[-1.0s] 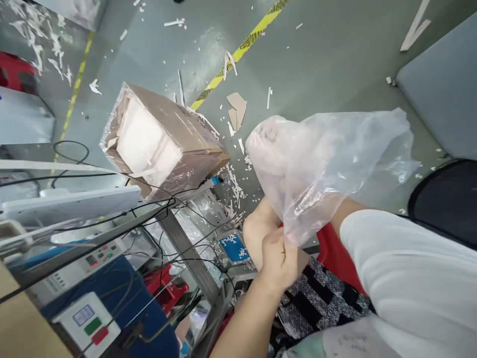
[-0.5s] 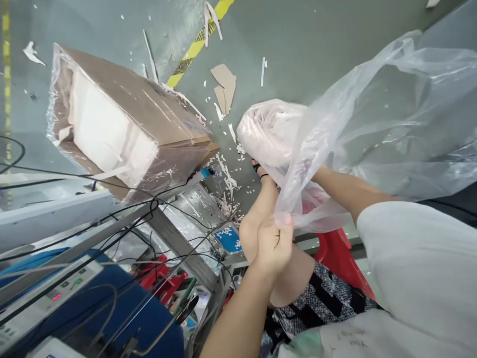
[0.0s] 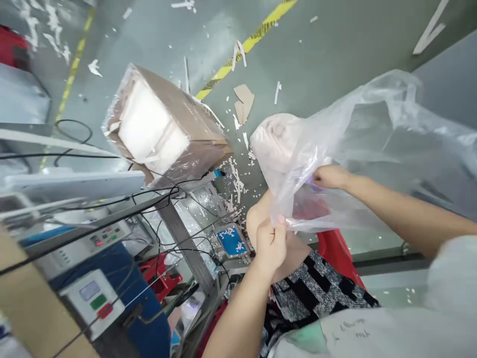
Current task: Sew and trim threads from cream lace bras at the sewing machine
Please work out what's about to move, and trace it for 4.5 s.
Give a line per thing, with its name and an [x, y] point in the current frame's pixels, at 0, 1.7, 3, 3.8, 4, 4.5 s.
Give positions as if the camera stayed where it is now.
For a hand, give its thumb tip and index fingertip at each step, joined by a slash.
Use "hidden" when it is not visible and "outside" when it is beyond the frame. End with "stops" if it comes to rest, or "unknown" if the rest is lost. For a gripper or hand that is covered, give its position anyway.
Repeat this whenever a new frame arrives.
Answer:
clear plastic bag: [350, 154] outside outside hidden hidden hidden
left hand: [281, 215]/[287, 241] outside unknown

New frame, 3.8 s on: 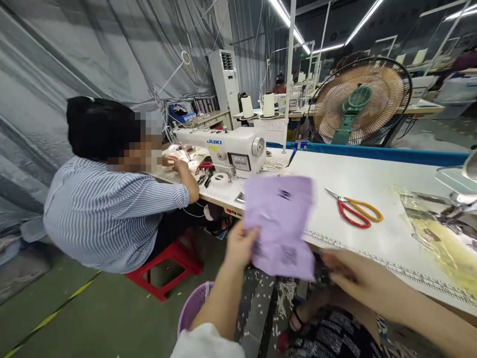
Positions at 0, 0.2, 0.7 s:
purple paper ticket with QR codes: [279, 225] [229, 190] [247, 196]
black smartphone: [283, 196] [263, 188] [272, 174]
left hand: [262, 229]/[259, 223] [220, 190]/[218, 187] [238, 190]/[241, 179]
right hand: [326, 277]/[314, 262] [258, 206]/[263, 194] [279, 188]/[278, 182]

